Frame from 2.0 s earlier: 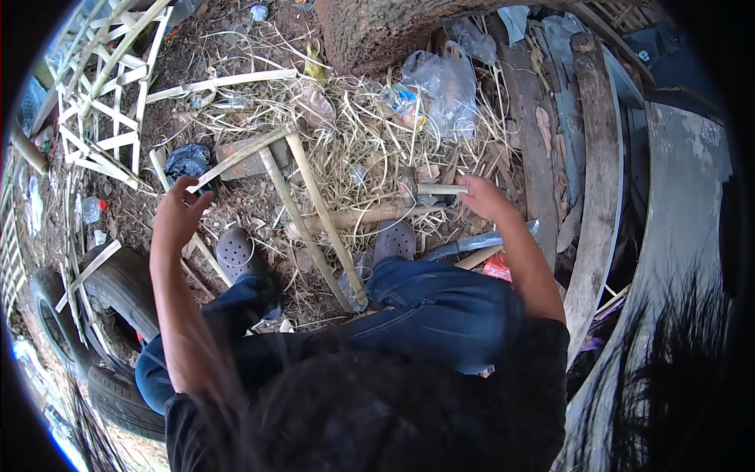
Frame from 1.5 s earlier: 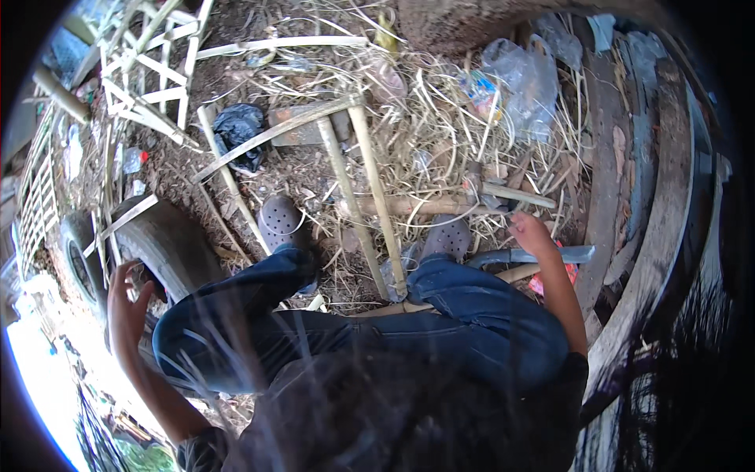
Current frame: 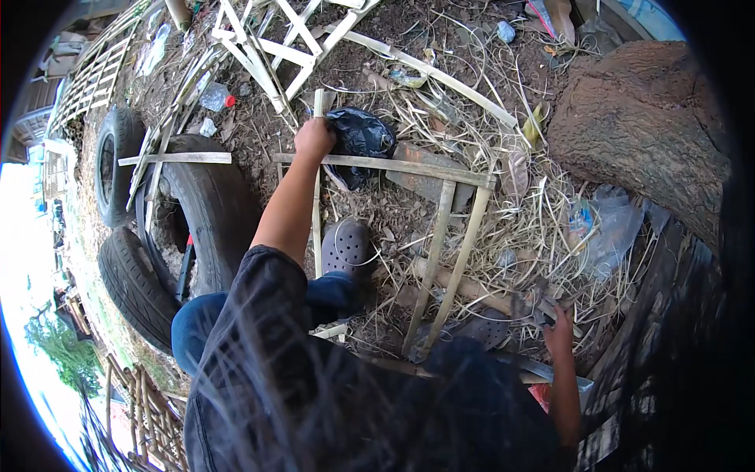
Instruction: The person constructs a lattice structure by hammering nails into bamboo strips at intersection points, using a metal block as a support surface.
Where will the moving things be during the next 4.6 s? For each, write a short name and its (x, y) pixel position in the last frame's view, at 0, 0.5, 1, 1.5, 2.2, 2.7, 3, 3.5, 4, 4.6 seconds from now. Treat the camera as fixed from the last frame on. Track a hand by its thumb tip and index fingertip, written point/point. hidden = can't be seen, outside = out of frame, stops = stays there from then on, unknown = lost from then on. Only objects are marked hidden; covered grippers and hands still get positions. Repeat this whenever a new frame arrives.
hammer with wooden handle: (546, 308) (545, 307) (546, 307) (551, 307) (553, 311) (572, 321) (580, 304) (513, 219) (487, 197) (489, 198)
small metal nail: hidden hidden (319, 110) (440, 167) (448, 170) (450, 173) (449, 173) (450, 172) hidden hidden
left hand: (331, 130)/(326, 127) (330, 131)/(325, 129) (325, 112)/(320, 110) (439, 169)/(435, 166) (449, 172)/(444, 169) (451, 177)/(446, 171) stops
right hand: (548, 327)/(557, 303) (550, 325)/(556, 304) (550, 322)/(556, 305) (555, 318)/(562, 303) (554, 325)/(561, 317) (566, 334)/(569, 337) (575, 316)/(577, 321) (513, 243)/(520, 245) (489, 224)/(496, 226) (493, 224)/(498, 223)

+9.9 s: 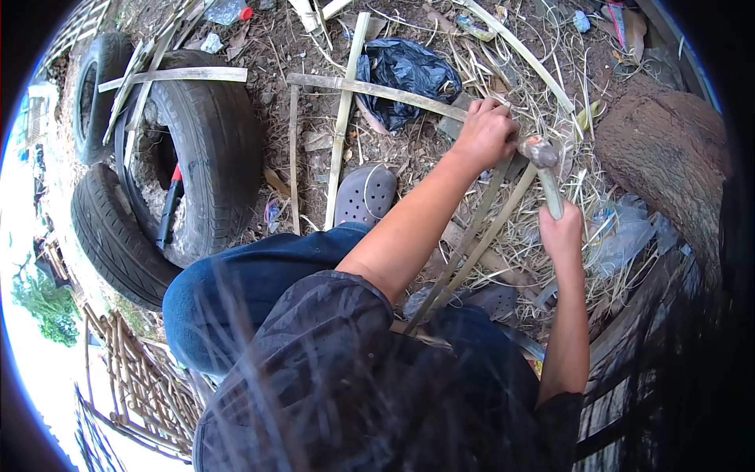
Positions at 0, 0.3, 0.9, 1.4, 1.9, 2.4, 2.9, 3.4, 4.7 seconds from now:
hammer with wooden handle: (547, 178) (553, 178) (550, 181) (552, 181) (541, 180) (541, 180) (543, 182) (556, 188) (537, 189)
frame of joined bamboo strips: (481, 122) (483, 125) (492, 130) (494, 135) stops
left hand: (509, 145)/(509, 137) (507, 145)/(508, 130) (479, 135)/(486, 121) (474, 138)/(485, 124) (467, 134)/(483, 124) (463, 130)/(481, 125) (462, 117)/(487, 122) (464, 125)/(487, 129) (463, 131)/(484, 127)
right hand: (546, 206)/(548, 206) (549, 209)/(550, 206) (546, 211)/(545, 210) (548, 210)/(547, 208) (539, 207)/(539, 206) (539, 205)/(537, 203) (538, 208)/(537, 206) (549, 212)/(547, 213) (532, 212)/(531, 210)

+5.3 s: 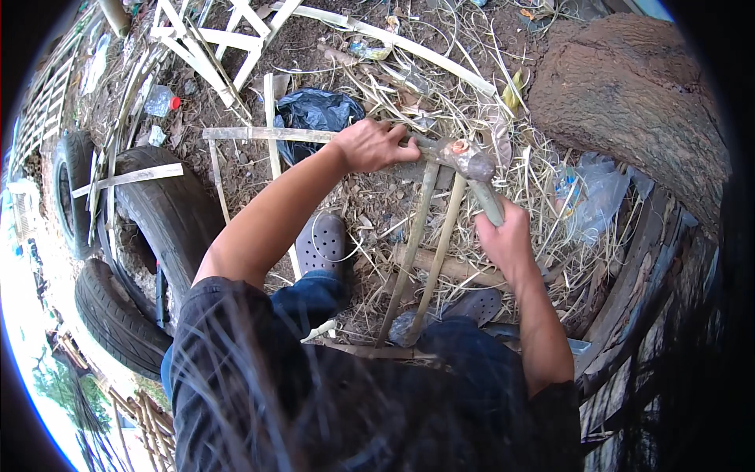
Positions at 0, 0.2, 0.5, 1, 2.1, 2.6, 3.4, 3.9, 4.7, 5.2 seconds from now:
hammer with wooden handle: (481, 188) (473, 184) (475, 188) (478, 184) (495, 201) (472, 204) (475, 225) (492, 201) (490, 201) (481, 144)
left hand: (392, 151)/(412, 143) (391, 149)/(412, 145) (393, 147)/(414, 143) (396, 144)/(415, 143) (402, 145)/(417, 141) (400, 150)/(414, 143) (394, 150)/(411, 145) (397, 154)/(411, 146) (398, 156)/(411, 145) (426, 164)/(431, 153)
right hand: (481, 213)/(481, 205) (480, 212)/(480, 205) (482, 214)/(483, 209) (488, 209)/(489, 208) (489, 206)/(489, 202) (479, 208)/(489, 207) (482, 218)/(489, 217) (487, 205)/(491, 206) (471, 205)/(478, 206) (449, 163)/(459, 171)

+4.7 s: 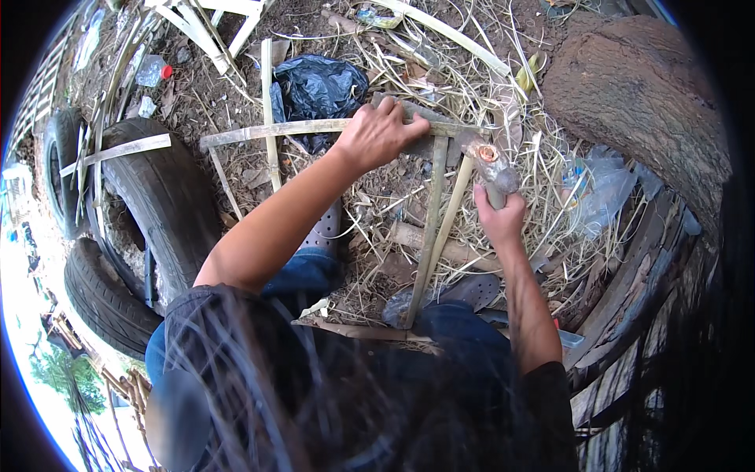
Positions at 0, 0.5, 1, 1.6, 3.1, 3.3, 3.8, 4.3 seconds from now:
hammer with wooden handle: (495, 184) (490, 124) (483, 122) (479, 120) (486, 181) (479, 161) (483, 182) (479, 191)
frame of joined bamboo strips: (428, 127) (422, 129) (424, 127) (423, 127) (416, 124) stops
left hand: (401, 130)/(416, 119) (431, 141)/(437, 129) (436, 136)/(434, 128) (439, 132)/(433, 124) (385, 127)/(381, 108) (383, 123)/(382, 106) stops
right hand: (476, 186)/(483, 188) (455, 141)/(466, 150) (456, 137)/(466, 146) (455, 136)/(464, 142) (486, 194)/(491, 191) (492, 188)/(495, 186) (486, 192)/(492, 189) (487, 192)/(492, 192)

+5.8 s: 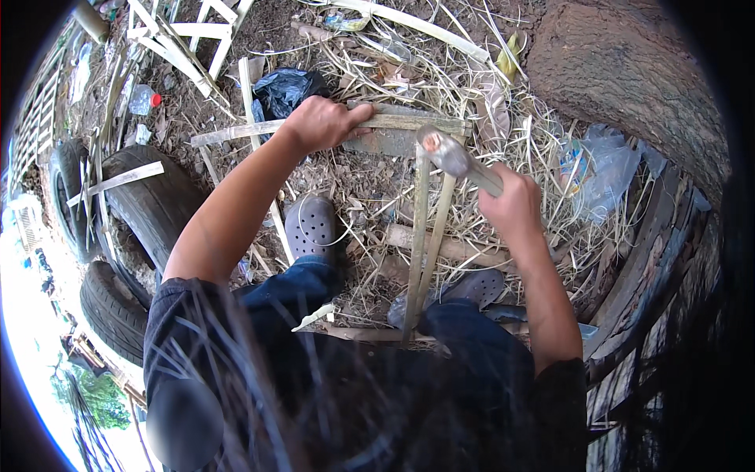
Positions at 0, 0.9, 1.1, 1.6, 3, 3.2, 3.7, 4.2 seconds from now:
hammer with wooden handle: (474, 171) (493, 177) (473, 165) (448, 189) (454, 189) (435, 193) (454, 189) (541, 243)
left hand: (365, 130)/(362, 111) (374, 127)/(368, 111) (372, 128)/(366, 109) (362, 132)/(358, 113) (351, 127)/(353, 109) (353, 130)/(351, 115) (357, 133)/(351, 115) (423, 133)/(391, 129)
right hand: (483, 180)/(489, 179) (492, 181)/(500, 183) (489, 174)/(492, 172) (471, 194)/(477, 187) (479, 193)/(486, 186) (465, 203)/(473, 192) (476, 196)/(482, 189) (552, 258)/(558, 251)

